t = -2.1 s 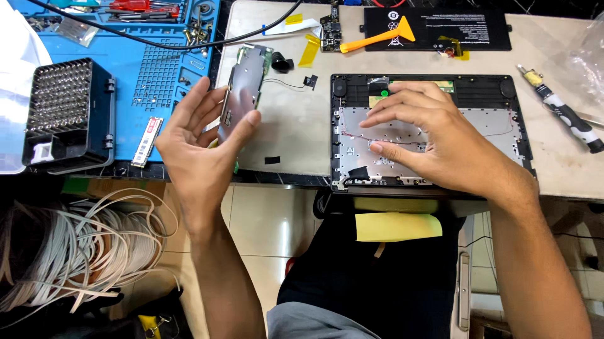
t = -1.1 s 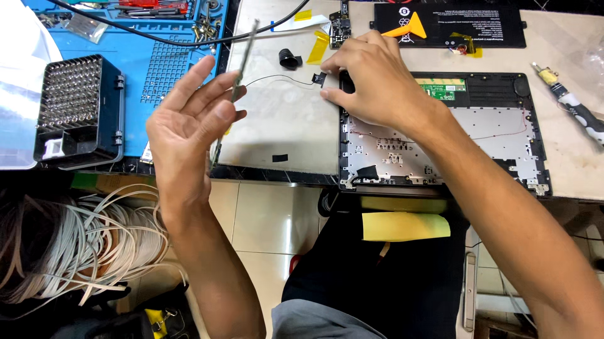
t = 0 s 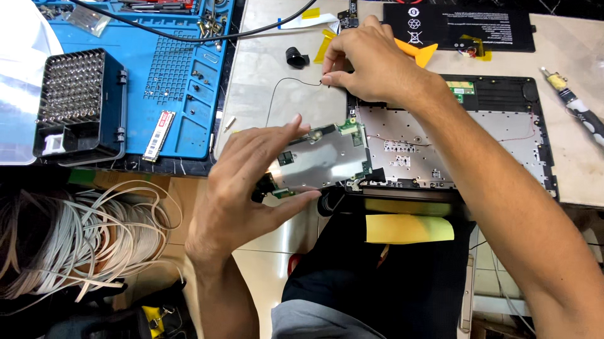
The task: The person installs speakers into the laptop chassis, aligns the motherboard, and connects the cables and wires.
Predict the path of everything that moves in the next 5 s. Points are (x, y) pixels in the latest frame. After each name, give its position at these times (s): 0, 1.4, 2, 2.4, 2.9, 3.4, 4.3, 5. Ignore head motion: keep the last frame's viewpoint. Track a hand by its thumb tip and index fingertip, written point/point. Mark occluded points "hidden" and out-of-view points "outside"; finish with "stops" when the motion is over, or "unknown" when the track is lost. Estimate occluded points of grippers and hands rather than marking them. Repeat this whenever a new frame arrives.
laptop motherboard with silver shield: (316, 160) (345, 168) (459, 170) (479, 164) (473, 163) (460, 146) (457, 150) (472, 138)
small black antenna tab on a thin wire: (326, 81) (378, 65) (548, 112) (580, 117) (589, 102) hidden hidden hidden
left hand: (321, 190)/(297, 120) (346, 199)/(334, 134) (451, 203)/(478, 133) (460, 189)/(509, 132) (463, 190)/(519, 127) (399, 146)/(396, 114) (393, 197)/(396, 153) (386, 153)/(397, 145)
right hand: (322, 81)/(328, 75) (369, 71)/(386, 63) (497, 121)/(494, 115) (515, 132)/(505, 127) (510, 152)/(512, 104) (525, 148)/(533, 101) (519, 147)/(525, 116) (533, 136)/(547, 109)

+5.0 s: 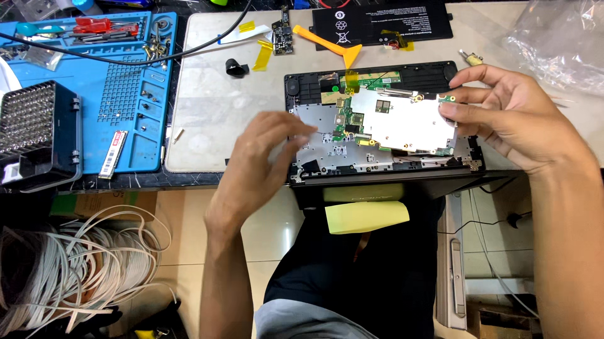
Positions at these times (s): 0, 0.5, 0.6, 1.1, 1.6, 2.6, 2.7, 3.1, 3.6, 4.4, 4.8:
laptop motherboard with silver shield: (396, 121) (384, 139) (384, 142) (386, 150) (380, 152) (371, 141) (364, 142) (356, 143) (345, 148) stops
thin red and black speaker wire: (324, 133) (321, 134) (320, 134) (320, 133) (321, 126) (354, 114) (355, 114) (350, 115) (352, 116) (358, 115) (358, 115)
left hand: (304, 141)/(315, 133) (319, 137)/(317, 130) (321, 137)/(315, 130) (314, 134)/(312, 125) (318, 122)/(312, 122) (318, 109)/(312, 109) (317, 108)/(311, 109) (315, 110)/(311, 109) (315, 112)/(314, 114) (259, 137)/(266, 123) (305, 170)/(286, 140)
right hand: (443, 112)/(453, 86) (430, 123)/(434, 98) (427, 127)/(433, 102) (427, 135)/(432, 112) (418, 136)/(424, 113) (409, 123)/(416, 95) (402, 125)/(411, 95) (392, 124)/(399, 95) (376, 128)/(384, 102) stops

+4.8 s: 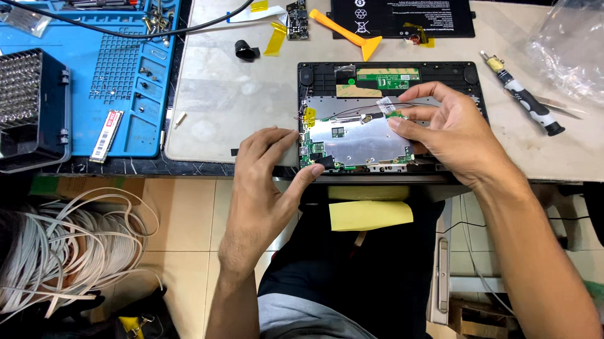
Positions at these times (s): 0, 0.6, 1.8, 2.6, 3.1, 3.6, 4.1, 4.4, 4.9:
laptop motherboard with silver shield: (355, 143) (354, 144) (354, 144) (366, 144) (369, 141) (372, 137) (369, 136) stops
left hand: (320, 168)/(301, 134) (337, 179)/(307, 115) (340, 185)/(308, 117) (395, 168)/(394, 126) (399, 167)/(392, 109) (395, 163)/(390, 100) (378, 161)/(384, 99) (380, 164)/(380, 94) (378, 170)/(360, 91)
right hand: (391, 123)/(402, 103) (390, 128)/(400, 108) (382, 128)/(401, 109) (421, 130)/(399, 113) (437, 118)/(420, 102) (423, 146)/(411, 120) (408, 161)/(401, 113) (408, 159)/(400, 114) (409, 165)/(398, 115)

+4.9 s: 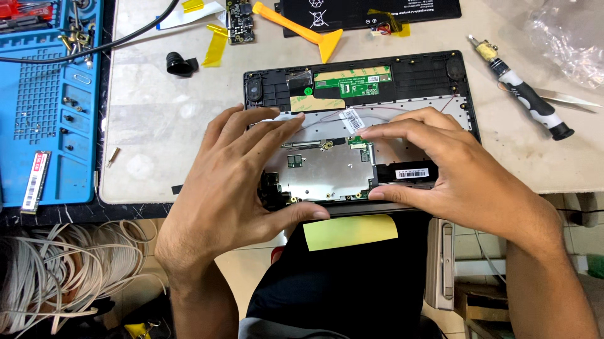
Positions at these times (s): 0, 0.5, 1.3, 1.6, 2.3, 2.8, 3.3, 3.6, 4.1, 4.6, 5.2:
left hand: (329, 220)/(304, 118) (273, 140)/(285, 107) (282, 136)/(293, 99) (336, 193)/(324, 127) (331, 206)/(319, 127) (329, 206)/(321, 127) (331, 198)/(320, 111) (331, 186)/(323, 131) (328, 182)/(313, 133) (329, 198)/(310, 145) (327, 211)/(311, 150)
right hand: (375, 199)/(361, 136) (368, 205)/(354, 140) (372, 205)/(358, 139) (381, 202)/(360, 142) (382, 195)/(365, 142) (376, 206)/(352, 136) (376, 200)/(353, 137) (362, 212)/(341, 135) (358, 202)/(341, 130) (356, 203)/(336, 141) (350, 208)/(336, 143)

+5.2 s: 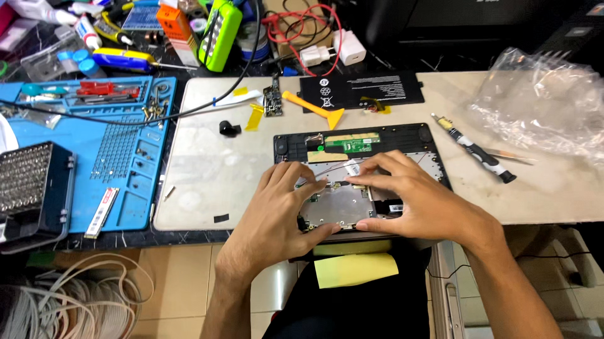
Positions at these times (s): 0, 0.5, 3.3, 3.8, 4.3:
laptop motherboard with silver shield: (333, 207) (334, 205) (305, 184) stops
right hand: (358, 230)/(345, 182) (360, 229)/(346, 175) (474, 302)/(513, 129) (473, 330)/(514, 139) outside/(547, 156)

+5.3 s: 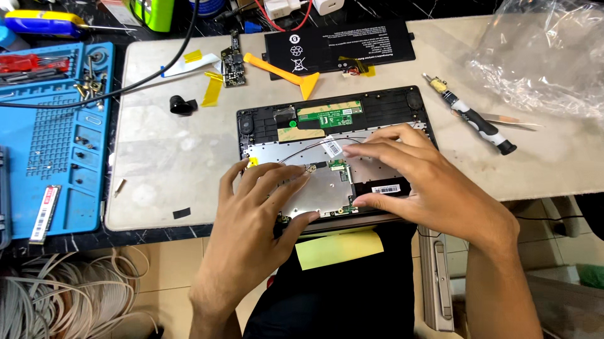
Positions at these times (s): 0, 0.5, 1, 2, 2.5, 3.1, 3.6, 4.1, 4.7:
laptop motherboard with silver shield: (310, 193) (314, 186) (312, 186) (294, 188) (287, 191) stops
left hand: (319, 214)/(311, 175) (328, 203)/(312, 173) (308, 207)/(296, 167) (295, 240)/(263, 162) (289, 238)/(264, 169) (286, 247)/(234, 158) (273, 248)/(246, 179) (273, 250)/(243, 203) (279, 247)/(249, 187)
right hand: (359, 208)/(343, 150) (359, 210)/(338, 149) (368, 190)/(344, 160) (324, 222)/(303, 165) (309, 222)/(284, 170) (297, 222)/(272, 170) (333, 221)/(307, 160) (331, 221)/(306, 162) (329, 218)/(304, 162)

